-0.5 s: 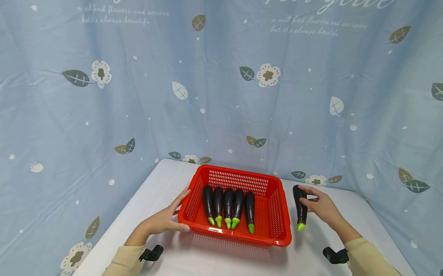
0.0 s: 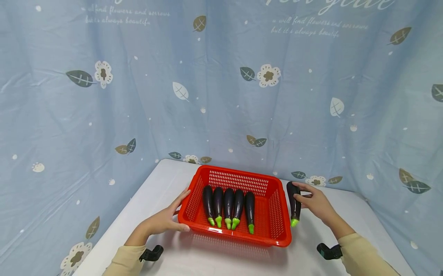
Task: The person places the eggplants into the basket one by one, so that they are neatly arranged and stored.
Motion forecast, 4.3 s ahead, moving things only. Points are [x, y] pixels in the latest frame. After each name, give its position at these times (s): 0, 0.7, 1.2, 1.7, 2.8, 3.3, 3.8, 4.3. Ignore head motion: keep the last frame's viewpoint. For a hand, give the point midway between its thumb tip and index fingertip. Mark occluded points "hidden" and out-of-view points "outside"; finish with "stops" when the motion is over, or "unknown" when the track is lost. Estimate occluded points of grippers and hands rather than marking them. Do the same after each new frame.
dark purple eggplant with green stem: [294, 203] [286, 200] [279, 197] [271, 195] [261, 204] [260, 209] [259, 214] [259, 214]
right hand: [293, 191] [285, 188] [278, 185] [269, 183] [256, 191] [257, 197] [257, 201] [257, 201]

